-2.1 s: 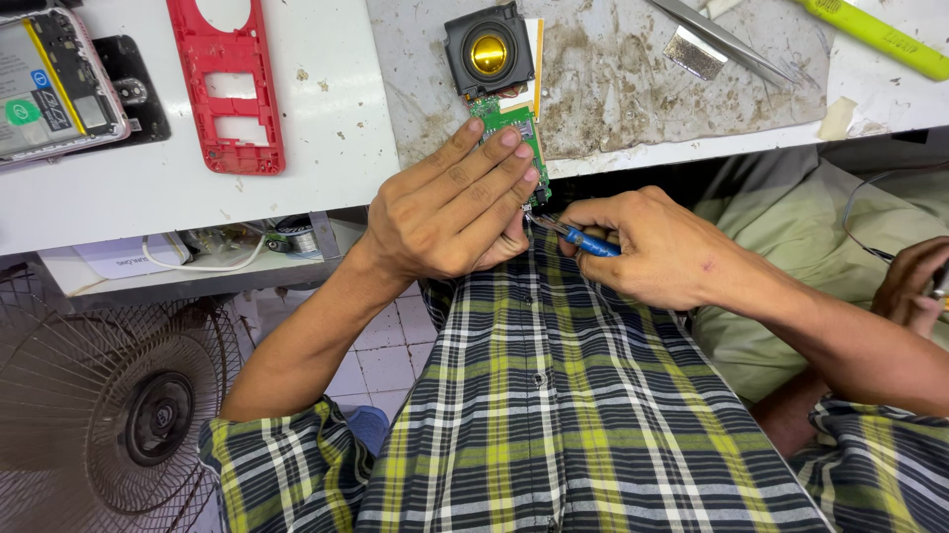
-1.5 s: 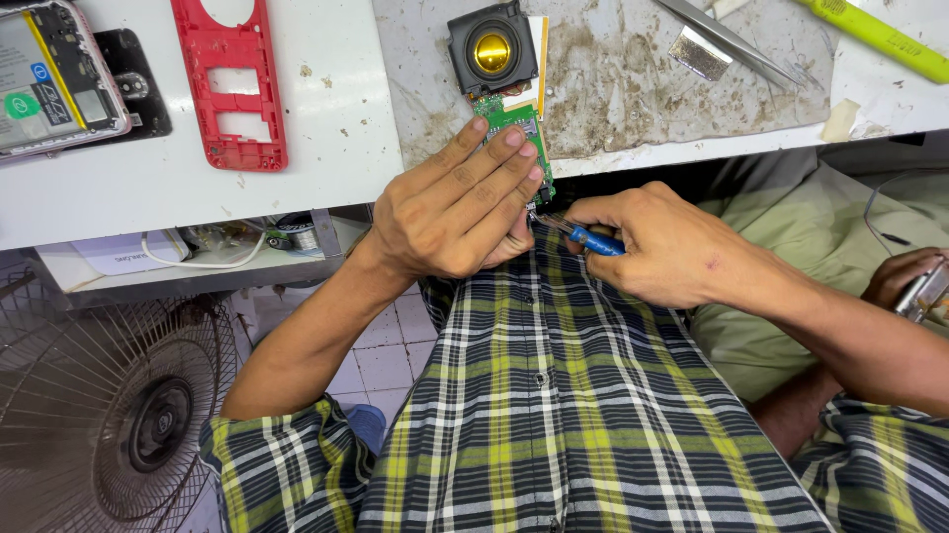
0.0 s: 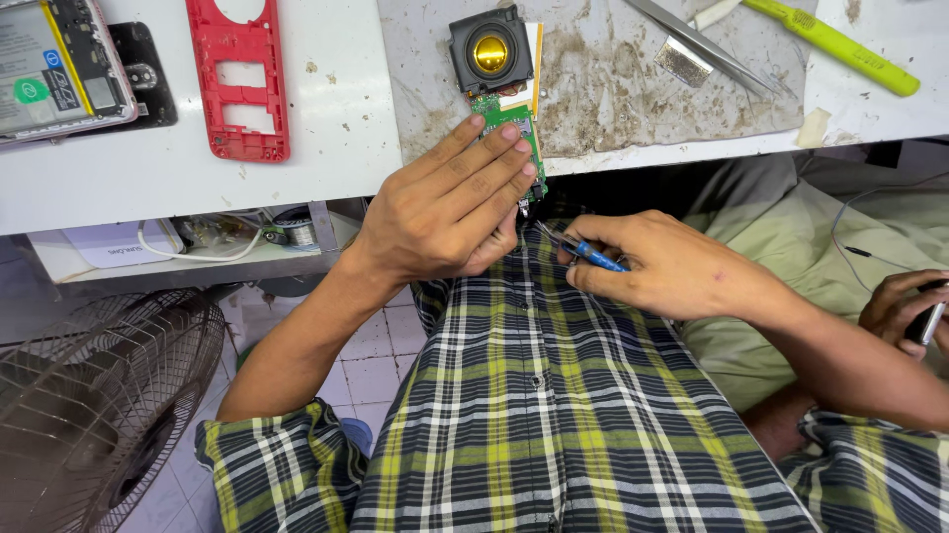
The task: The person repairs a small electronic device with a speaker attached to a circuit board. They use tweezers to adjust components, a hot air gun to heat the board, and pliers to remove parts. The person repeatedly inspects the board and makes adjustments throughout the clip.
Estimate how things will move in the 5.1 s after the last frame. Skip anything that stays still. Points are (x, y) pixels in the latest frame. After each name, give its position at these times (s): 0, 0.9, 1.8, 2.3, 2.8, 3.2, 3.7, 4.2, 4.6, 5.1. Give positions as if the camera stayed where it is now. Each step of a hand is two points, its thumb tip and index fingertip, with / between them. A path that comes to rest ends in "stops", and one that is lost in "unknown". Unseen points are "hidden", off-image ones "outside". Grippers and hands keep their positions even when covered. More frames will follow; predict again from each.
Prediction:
green circuit board with black and gold speaker: (503, 107) (507, 115) (507, 115) (508, 107) (508, 107) (522, 88) (511, 78) (517, 74) (512, 72) (501, 69)
blue-handled cutting pliers: (587, 252) (743, 6) stops
left hand: (504, 195)/(525, 167) (514, 156)/(451, 70) (466, 161)/(475, 103) (458, 234)/(454, 205) (453, 146)/(429, 61) (526, 52)/outside (517, 72)/outside (513, 57)/outside (498, 53)/outside (481, 57)/outside
right hand: (566, 276)/(566, 253) (639, 40)/(651, 14) (594, 74)/(593, 59) (534, 217)/(547, 163) (561, 205)/(580, 147) (567, 199)/(585, 144) (560, 173)/(580, 140) (552, 161)/(561, 128) (540, 165)/(546, 129) (532, 169)/(536, 134)

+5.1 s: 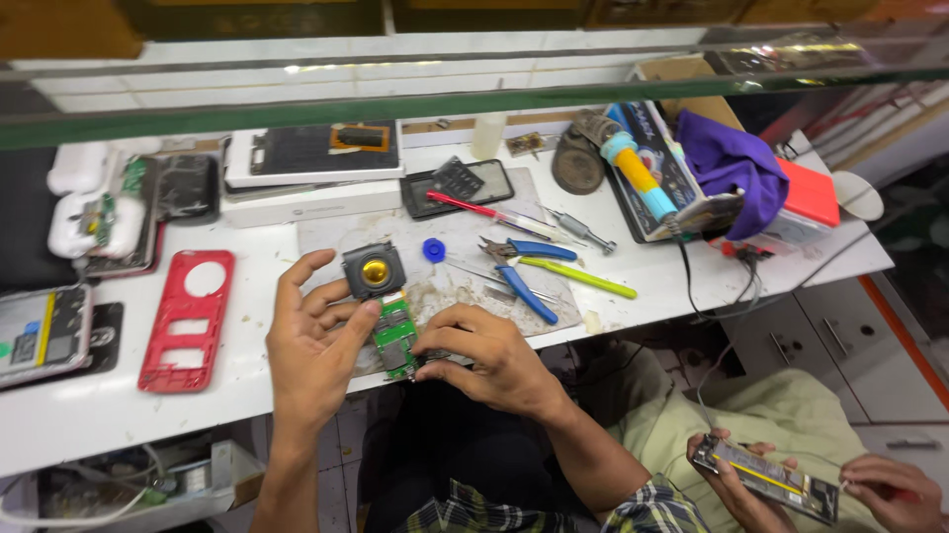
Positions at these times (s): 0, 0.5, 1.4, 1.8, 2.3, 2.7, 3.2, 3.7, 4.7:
left hand: (374, 306)/(333, 254) (362, 311)/(320, 262) (372, 312)/(330, 263) (382, 308)/(333, 259) (387, 317)/(337, 265) stops
right hand: (421, 381)/(419, 351) (416, 387)/(413, 356) (424, 384)/(422, 355) (436, 377)/(433, 344) (437, 380)/(442, 351) (433, 386)/(442, 354) (439, 385)/(446, 356) (441, 389)/(449, 360) (450, 389)/(453, 355)

